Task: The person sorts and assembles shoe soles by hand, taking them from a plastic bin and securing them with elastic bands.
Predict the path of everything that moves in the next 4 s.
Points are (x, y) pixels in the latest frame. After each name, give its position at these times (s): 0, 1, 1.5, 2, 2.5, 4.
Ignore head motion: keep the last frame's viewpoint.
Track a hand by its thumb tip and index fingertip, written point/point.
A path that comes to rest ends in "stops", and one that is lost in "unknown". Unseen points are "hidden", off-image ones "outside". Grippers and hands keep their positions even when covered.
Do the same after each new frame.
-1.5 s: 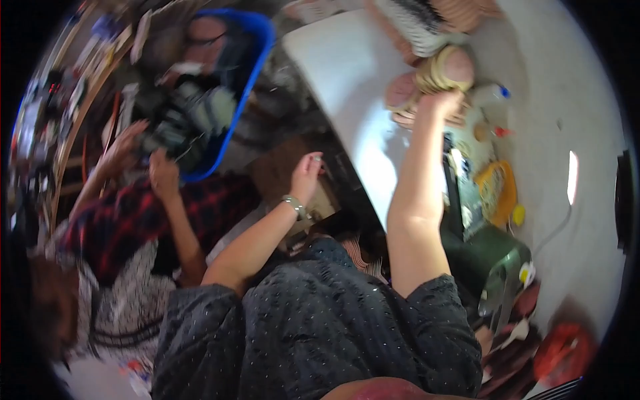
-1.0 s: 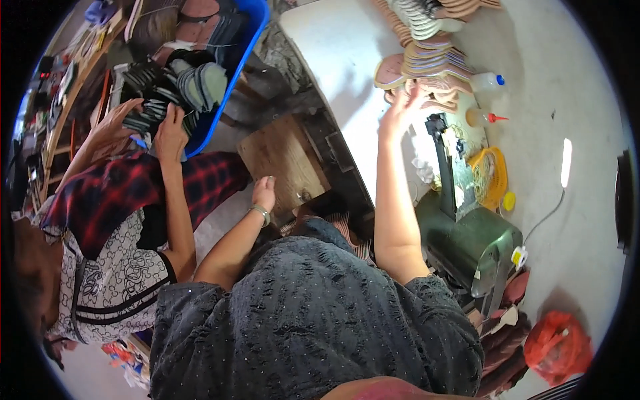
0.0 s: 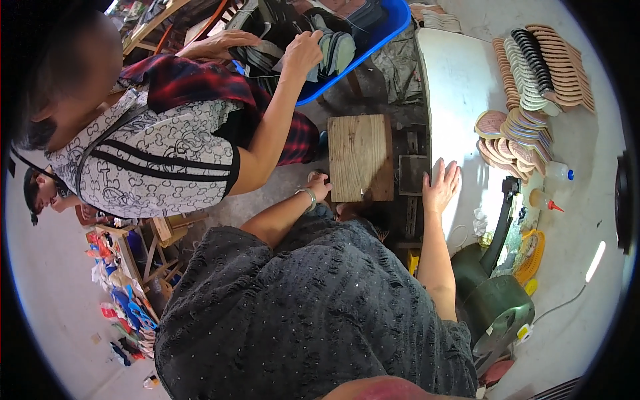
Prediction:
wooden stool: (360, 158) (365, 160) (366, 160) (367, 160) (369, 172) (365, 169)
left hand: (331, 185)/(326, 177) (345, 184)/(333, 169) (347, 187)/(341, 178) (344, 187)/(338, 177) (343, 188)/(336, 174) (343, 186)/(336, 170)

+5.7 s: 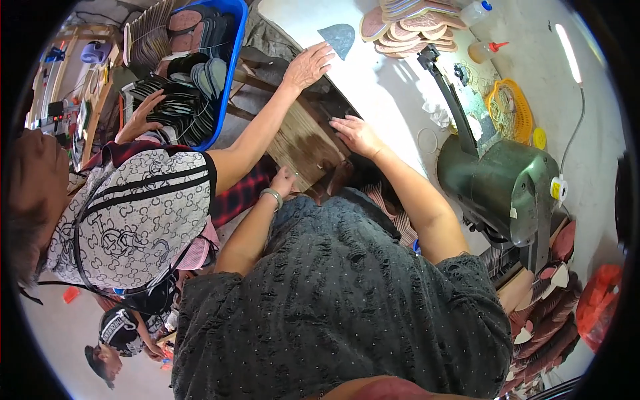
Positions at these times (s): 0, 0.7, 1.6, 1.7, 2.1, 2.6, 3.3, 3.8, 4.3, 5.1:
wooden stool: (304, 148) (305, 146) (302, 141) (301, 142) (301, 142) (298, 146) (252, 176) stops
left hand: (296, 174)/(285, 166) (297, 160)/(278, 157) (290, 149)/(276, 159) (288, 150)/(276, 160) (281, 147)/(277, 157) (274, 149)/(275, 154) (196, 164)/(191, 160) (156, 110)/(153, 96) (143, 131)/(140, 113) (251, 90)/(255, 81)
right hand: (339, 135)/(334, 123) (340, 106)/(338, 89) (341, 105)/(339, 90) (339, 105)/(337, 90) (340, 104)/(338, 90) (346, 104)/(342, 91) (355, 110)/(352, 95) (349, 110)/(349, 94) unknown

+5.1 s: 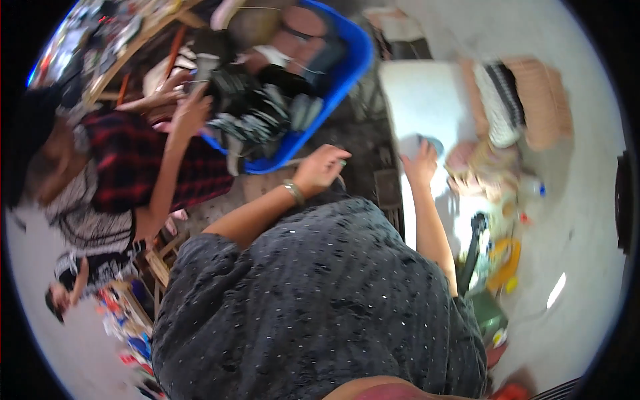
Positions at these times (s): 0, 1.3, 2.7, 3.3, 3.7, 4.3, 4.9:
half-oval olive and grey toe piece: (424, 146) (262, 76) (424, 113) (428, 118) stops
banded bundle of olive soles: hidden (260, 138) (260, 138) (260, 138) (268, 141) (273, 140) (276, 138)
left hand: (338, 163)/(345, 156) (246, 86)/(251, 80) (261, 161)/(231, 144) (266, 162)/(243, 151) (272, 166)/(252, 156) (276, 169)/(254, 149) (278, 164)/(267, 139)
right hand: (404, 156)/(425, 140) (292, 69)/(285, 64) (424, 109)/(434, 94) (325, 98)/(329, 85) (329, 122)/(328, 106) (312, 109)/(310, 95) (300, 96)/(296, 67)

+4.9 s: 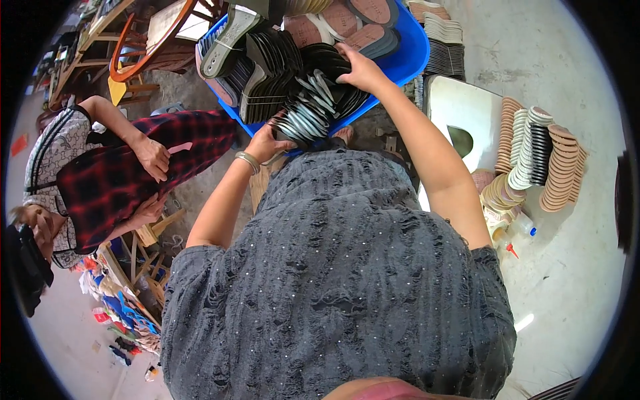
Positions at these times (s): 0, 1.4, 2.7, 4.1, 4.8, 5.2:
thick banded bundle of olive soles: (335, 75) (322, 55) (363, 33) (315, 88) stops
banded bundle of olive soles: (301, 119) (291, 147) (291, 147) (309, 132) (300, 131) (309, 133)
left hand: (294, 145)/(285, 113) (230, 62)/(289, 61) (251, 118)/(255, 107) (292, 142)/(282, 114) (290, 151)/(276, 113) (293, 156)/(296, 115)
right hand: (337, 77)/(340, 43) (428, 34)/outside (349, 51)/(374, 23) (324, 88)/(318, 74) (314, 108)/(307, 84) (333, 118)/(329, 94)

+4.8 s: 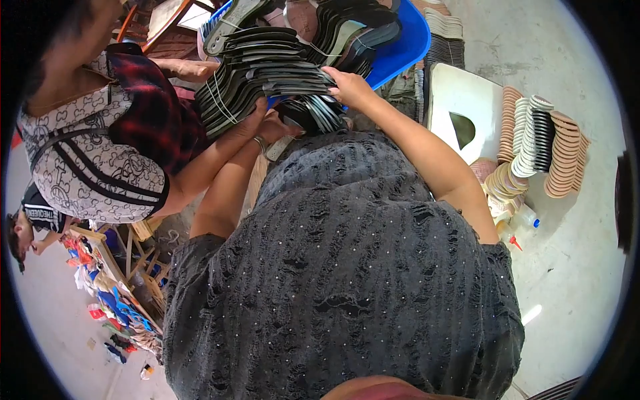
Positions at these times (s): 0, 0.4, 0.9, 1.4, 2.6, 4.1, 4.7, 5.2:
thick banded bundle of olive soles: (354, 30) (354, 30) (358, 36) (428, 121) (435, 96) (345, 36) (359, 31) (333, 24)
banded bundle of olive soles: (312, 113) (322, 113) (302, 87) (335, 103) (351, 92) (322, 122) (312, 119) (325, 122)
left hand: (302, 131)/(290, 96) (305, 137)/(310, 96) (292, 79)/(306, 66) (315, 68)/(363, 71) (148, 78)/(188, 63) (222, 96)/(225, 87) (186, 101)/(183, 89) (313, 84)/(334, 85)
right hand: (328, 90)/(322, 68) (347, 98)/(343, 76) (368, 13)/(371, 4) (401, 22)/(426, 40) (428, 135)/(420, 100) (326, 76)/(321, 36) (329, 72)/(330, 33) (337, 72)/(324, 43)

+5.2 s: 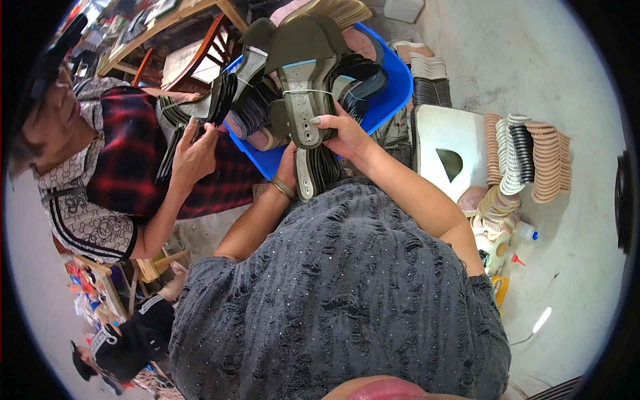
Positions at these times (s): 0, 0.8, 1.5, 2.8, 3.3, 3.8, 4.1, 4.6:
thick banded bundle of olive soles: (305, 80) (340, 69) (363, 67) (376, 80) (353, 88) (346, 88) stops
banded bundle of olive soles: (315, 168) (301, 148) (313, 128) (286, 98) (295, 102) (304, 98) stops
left hand: (303, 134)/(321, 133) (284, 129)/(315, 132) (302, 122)/(320, 124) (279, 94)/(296, 94) (286, 94)/(300, 98) (294, 89)/(311, 92) stops
right hand: (319, 121)/(308, 96) (337, 106)/(340, 80) (359, 96)/(365, 74) (376, 116)/(378, 97) (357, 127)/(356, 102) (348, 125)/(350, 100) stops

